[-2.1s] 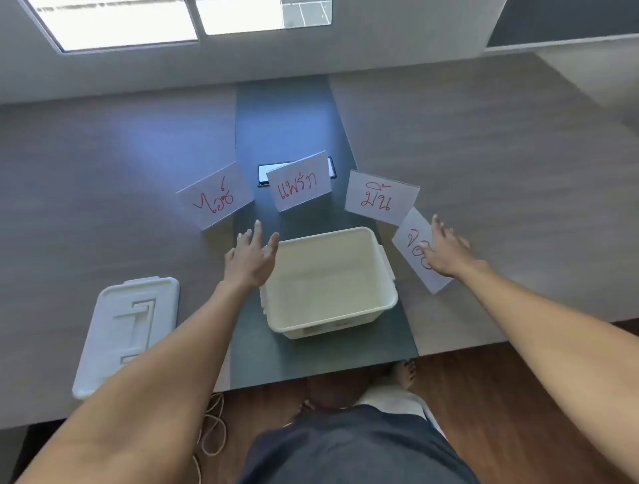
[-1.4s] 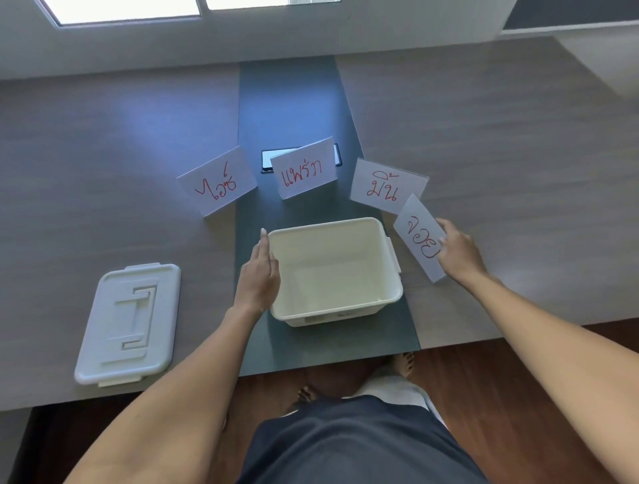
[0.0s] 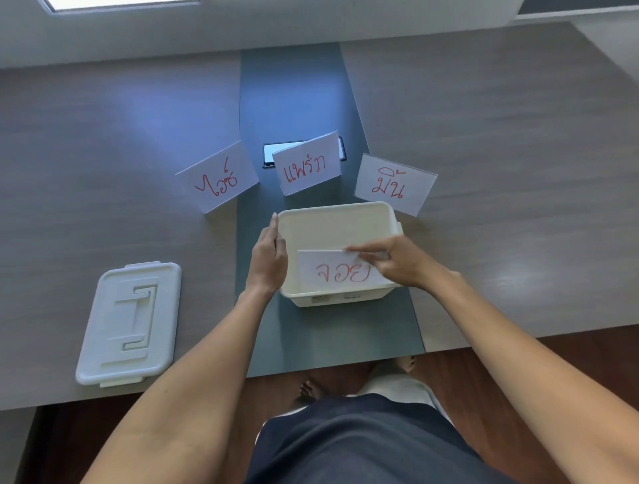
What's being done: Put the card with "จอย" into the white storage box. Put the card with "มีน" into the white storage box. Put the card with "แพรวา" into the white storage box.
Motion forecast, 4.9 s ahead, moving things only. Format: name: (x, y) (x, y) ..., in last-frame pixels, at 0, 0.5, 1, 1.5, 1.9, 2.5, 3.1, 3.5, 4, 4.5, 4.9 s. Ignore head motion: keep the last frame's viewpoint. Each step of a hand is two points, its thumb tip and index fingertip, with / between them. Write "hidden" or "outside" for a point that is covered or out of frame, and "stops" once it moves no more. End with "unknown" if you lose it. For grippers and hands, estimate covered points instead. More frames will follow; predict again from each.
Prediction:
white card marked จอย: (344, 270) (342, 287) stops
white card marked มีน: (394, 185) (394, 185) (394, 185) (392, 185) (378, 157) (345, 203) (338, 284) stops
right hand: (363, 257)/(347, 248) (362, 241)/(346, 236) (397, 172)/(397, 157) (416, 193)/(410, 180) (408, 166)/(401, 152) (386, 196)/(369, 180) (360, 278)/(348, 274) (341, 198)/(332, 193) (325, 143)/(321, 134) (320, 149)/(318, 140) (336, 154)/(330, 153)

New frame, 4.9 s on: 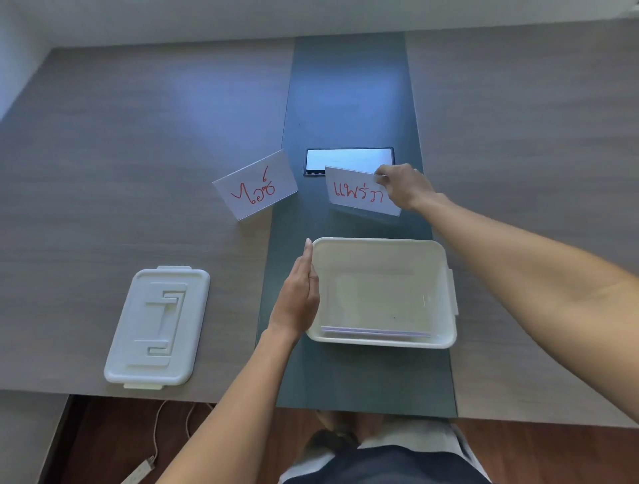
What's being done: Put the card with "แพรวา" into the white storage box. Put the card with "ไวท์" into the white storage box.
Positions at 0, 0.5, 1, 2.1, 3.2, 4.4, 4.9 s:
white card marked แพรวา: (362, 191) (378, 186) (381, 281) (376, 326) stops
white card marked ไวท์: (256, 185) (256, 185) (256, 185) (256, 185) (259, 193) (369, 203) (375, 286)
right hand: (386, 178)/(379, 175) (410, 169)/(399, 168) (421, 272)/(407, 259) (358, 197)/(349, 181) (284, 167)/(276, 169) (419, 188)/(397, 173) (423, 275)/(398, 264)

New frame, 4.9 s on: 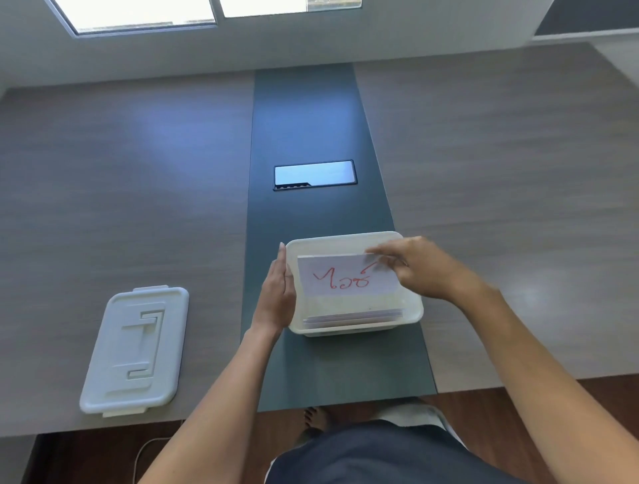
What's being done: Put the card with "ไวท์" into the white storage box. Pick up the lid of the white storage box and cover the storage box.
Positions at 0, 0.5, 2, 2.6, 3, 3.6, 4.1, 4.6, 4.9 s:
white card marked ไวท์: (347, 274) (347, 313) (352, 311) (352, 311) (352, 311) (352, 311) (352, 311) hidden hidden
white storage box lid: (136, 348) (136, 348) (136, 348) (131, 348) (138, 332) (182, 231) (311, 206) (347, 267) (352, 277)
left hand: (287, 265)/(281, 246) (287, 266)/(281, 247) (129, 369)/(101, 366) (110, 399)/(105, 400) (82, 386)/(87, 391) (107, 266)/(93, 267) (232, 204)/(224, 203) (276, 255)/(269, 248) (283, 266)/(276, 260)
right hand: (388, 259)/(366, 252) (393, 303)/(367, 301) (178, 297)/(176, 284) (138, 308)/(150, 280) (136, 278)/(165, 277) (216, 177)/(228, 184) (367, 177)/(374, 182) (403, 254)/(413, 263) (410, 261)/(417, 268)

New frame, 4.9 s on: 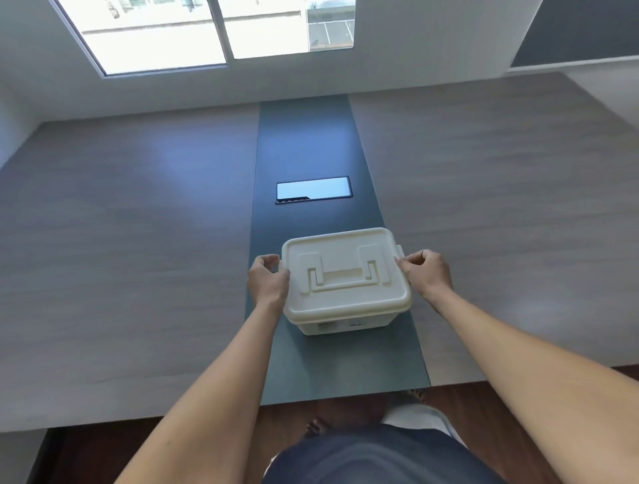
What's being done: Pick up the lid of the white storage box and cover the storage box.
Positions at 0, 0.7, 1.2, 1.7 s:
left hand: (283, 264)/(277, 259) (286, 275)/(281, 281) (288, 270)/(287, 275) (283, 264)/(278, 264)
right hand: (397, 256)/(405, 264) (389, 263)/(391, 277) (386, 262)/(398, 270) (391, 255)/(396, 274)

